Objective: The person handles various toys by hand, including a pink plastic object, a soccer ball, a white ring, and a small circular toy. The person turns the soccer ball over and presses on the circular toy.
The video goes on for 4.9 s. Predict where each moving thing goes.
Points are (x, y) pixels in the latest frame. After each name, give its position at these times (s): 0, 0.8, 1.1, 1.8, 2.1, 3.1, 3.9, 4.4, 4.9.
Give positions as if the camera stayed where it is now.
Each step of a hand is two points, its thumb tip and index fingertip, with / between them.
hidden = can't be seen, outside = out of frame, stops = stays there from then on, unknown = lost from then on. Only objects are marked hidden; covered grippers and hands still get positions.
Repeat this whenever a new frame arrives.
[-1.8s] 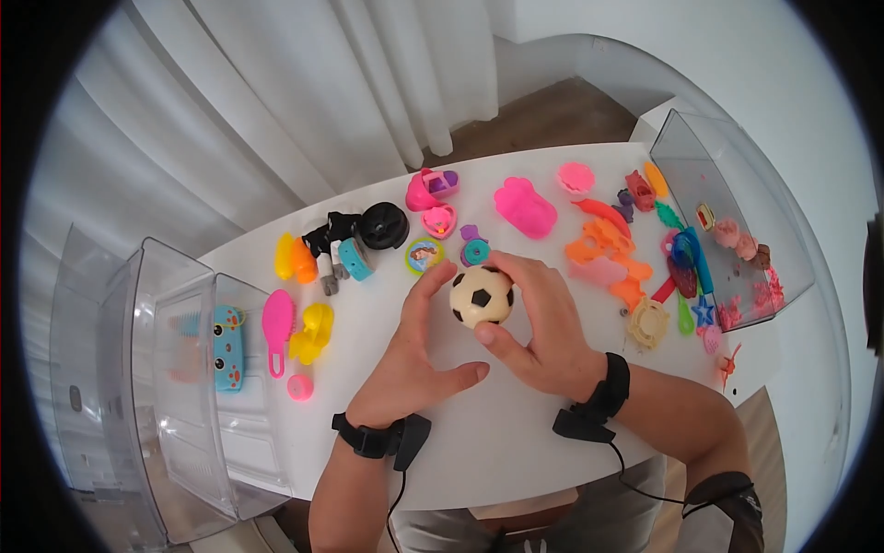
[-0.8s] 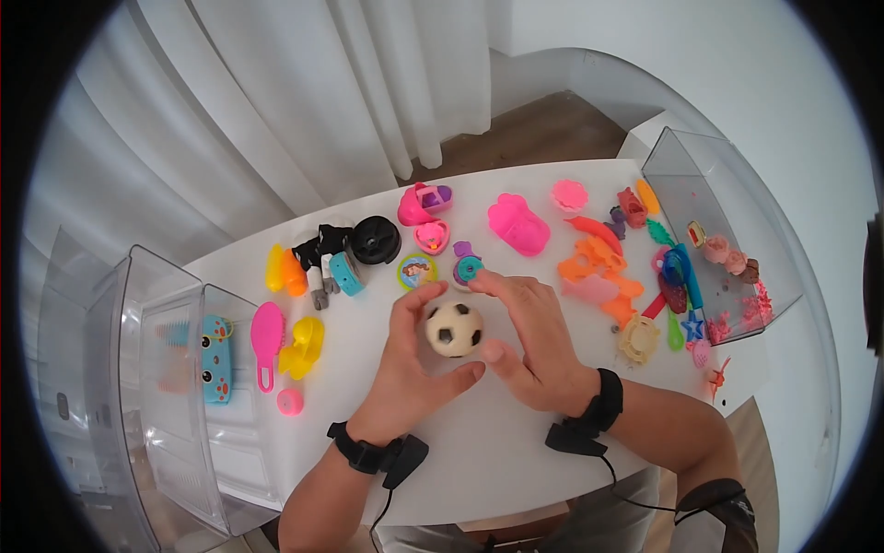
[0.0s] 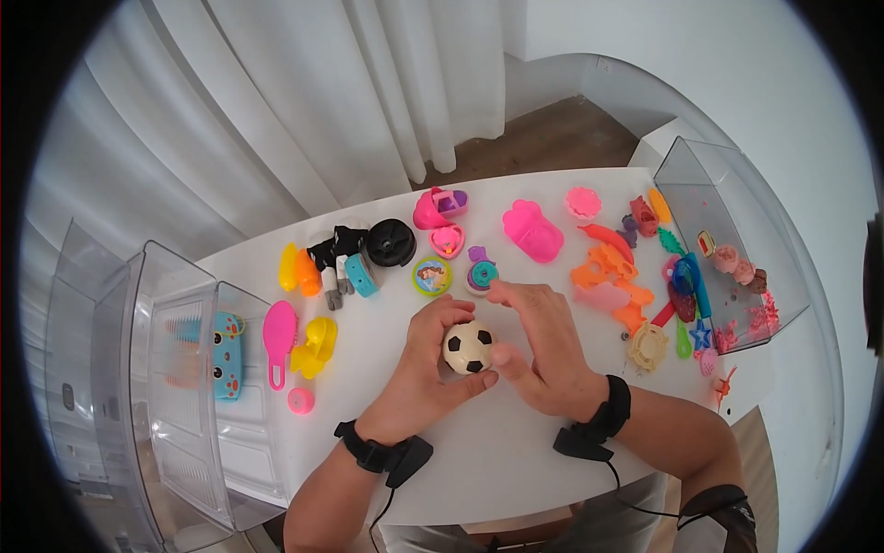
left hand: (492, 381)/(470, 312) (494, 381)/(468, 310) (486, 366)/(468, 304) (494, 379)/(465, 309) (452, 341)/(459, 298) (492, 375)/(467, 311) (489, 370)/(468, 315) (485, 380)/(457, 296) (478, 362)/(477, 321)
right hand: (489, 356)/(498, 287) (491, 361)/(494, 294) (475, 376)/(479, 303) (492, 357)/(496, 291) (475, 375)/(482, 303) (496, 353)/(499, 292) (489, 364)/(491, 296) (483, 369)/(487, 304) (492, 374)/(480, 311)

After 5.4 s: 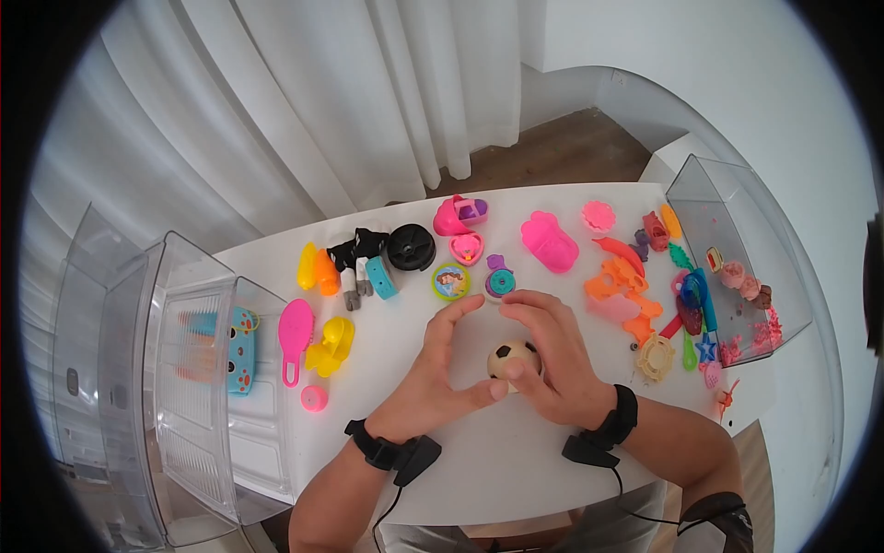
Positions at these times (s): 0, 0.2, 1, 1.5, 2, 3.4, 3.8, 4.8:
small soccer ball: (512, 364) (508, 357) (485, 366) (410, 315) (415, 244) (427, 346) (421, 346) (409, 340)
cream plastic ring frame: (655, 358) (655, 358) (655, 358) (655, 358) (655, 358) (655, 358) (655, 359) (496, 364)
left hand: (505, 390)/(475, 299) (502, 396)/(476, 291) (499, 396)/(503, 337) (428, 331)/(407, 286) (424, 248)/(401, 210) (442, 368)/(421, 326) (433, 367)/(404, 321) (427, 359)/(392, 316)
right hand: (504, 368)/(512, 312) (499, 372)/(504, 317) (528, 350)/(533, 300) (535, 334)/(542, 301) (532, 335)/(540, 304) (655, 376)/(680, 352) (647, 374)/(672, 347) (496, 359)/(497, 335)

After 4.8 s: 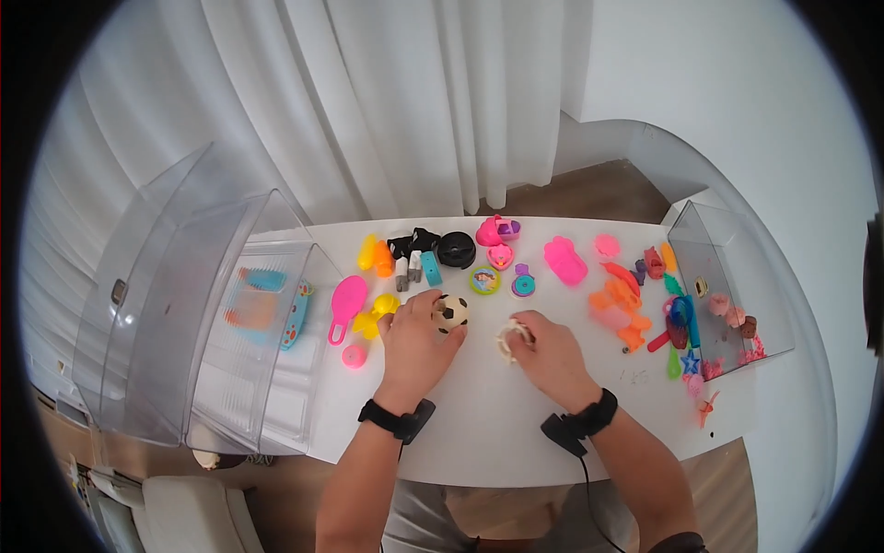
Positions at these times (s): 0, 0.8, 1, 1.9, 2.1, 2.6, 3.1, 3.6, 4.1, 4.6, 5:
small soccer ball: (449, 314) (480, 316) (479, 316) (482, 315) (491, 318) (490, 323) (465, 319) (438, 313) (428, 301) stops
cream plastic ring frame: (514, 340) hidden hidden (430, 318) stops
teal and purple circular toy: (524, 282) (524, 282) (524, 282) (524, 282) (524, 282) (524, 282) (524, 282) (524, 282) (524, 282) (532, 297) (519, 319)
left hand: (460, 332)/(439, 293) (478, 342)/(473, 288) (476, 343)/(472, 292) (474, 342)/(483, 287) (485, 341)/(492, 278) (487, 344)/(504, 303) (462, 336)/(479, 300) (434, 329)/(449, 295) (498, 333)/(508, 289) (536, 316)/(541, 282) (531, 329)/(532, 304)
right hand: (514, 338)/(517, 321) (526, 331)/(524, 322) (524, 331)/(525, 314) (526, 330)/(527, 317) (526, 330)/(527, 317) (527, 330)/(527, 316) (527, 330)/(528, 317) (527, 330)/(527, 319) (541, 319)/(542, 309) (560, 310)/(562, 298) (558, 313)/(560, 300)

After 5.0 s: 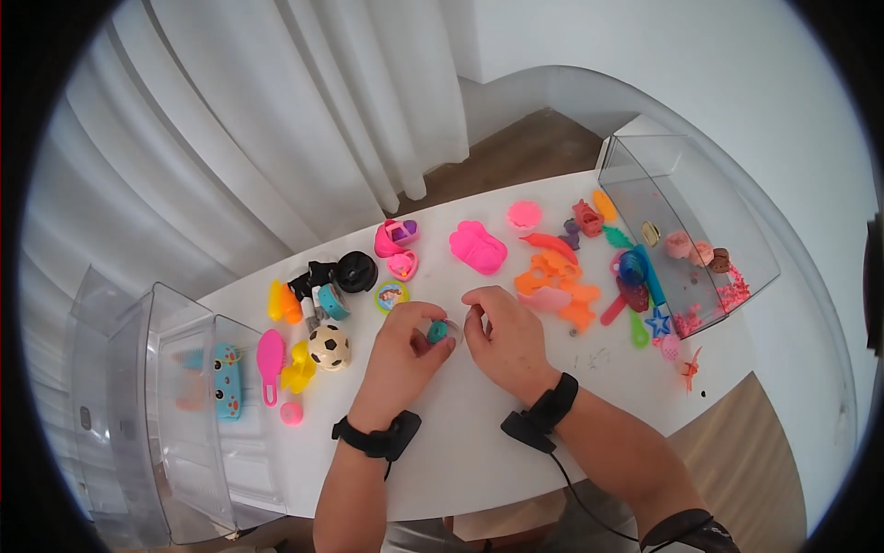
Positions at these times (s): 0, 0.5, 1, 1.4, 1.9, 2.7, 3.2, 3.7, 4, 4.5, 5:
small soccer ball: (329, 346) (329, 346) (329, 346) (329, 346) (329, 346) (326, 345) (358, 322) (437, 290) (439, 293) (439, 282) (438, 280)
teal and purple circular toy: (437, 332) (402, 309) (409, 336) (415, 341) (417, 344) (421, 350) stops
translucent white round cap: (452, 333) (445, 335) (444, 328) (443, 324) (441, 324) (436, 303) (441, 299) hidden hidden hidden hidden
left hand: (448, 344)/(440, 316) (406, 303)/(402, 302) (419, 348)/(401, 312) (423, 360)/(409, 314) (420, 361)/(404, 312) (343, 373)/(313, 324) (346, 319)/(351, 293) (443, 317)/(434, 264) (444, 320)/(439, 263) (441, 302)/(436, 253) (390, 330)/(369, 278)
right hand: (475, 317)/(473, 303) (458, 337)/(457, 310) (446, 342)/(448, 312) (448, 340)/(445, 305) (448, 344)/(446, 306) (445, 323)/(445, 290) (453, 318)/(453, 288) (467, 308)/(469, 271) (466, 307)/(467, 274) (468, 308)/(466, 275) (474, 304)/(476, 277)

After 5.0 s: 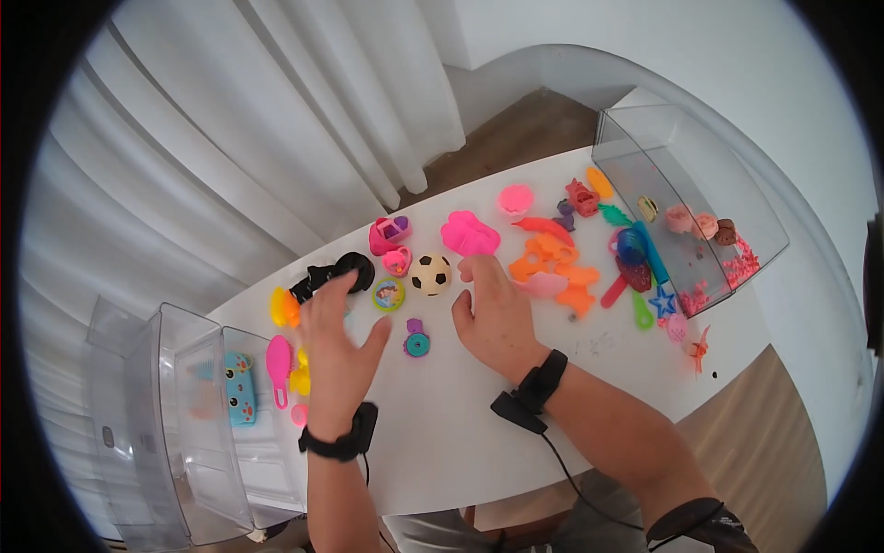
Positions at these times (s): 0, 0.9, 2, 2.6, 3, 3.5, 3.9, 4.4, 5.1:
teal and purple circular toy: (416, 341) (423, 326) (395, 324) (419, 339) (416, 341) (415, 345) stops
left hand: (384, 328)/(357, 279) (424, 346)/(415, 329) (384, 335)/(382, 329) (401, 340)/(403, 343) stops
right hand: (466, 295)/(466, 269) (451, 343)/(436, 316) (428, 372)/(433, 375) (453, 347)/(417, 331) (452, 346)/(436, 348) (453, 352)/(411, 328) (452, 349)/(412, 324) stops

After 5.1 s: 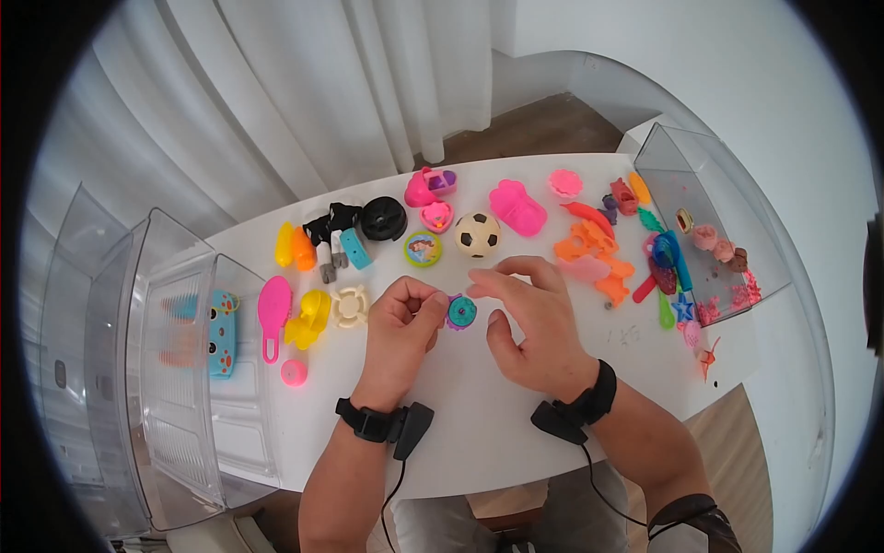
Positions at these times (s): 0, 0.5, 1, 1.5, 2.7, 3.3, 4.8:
teal and purple circular toy: (460, 311) (461, 312) (459, 313) (471, 313) (460, 316) (465, 319) (431, 309)
left hand: (441, 296)/(440, 299) (441, 297)/(440, 300) (439, 292)/(438, 300) (464, 312)/(450, 285) (472, 347)/(444, 266) (474, 349)/(448, 268) (423, 302)/(449, 290)

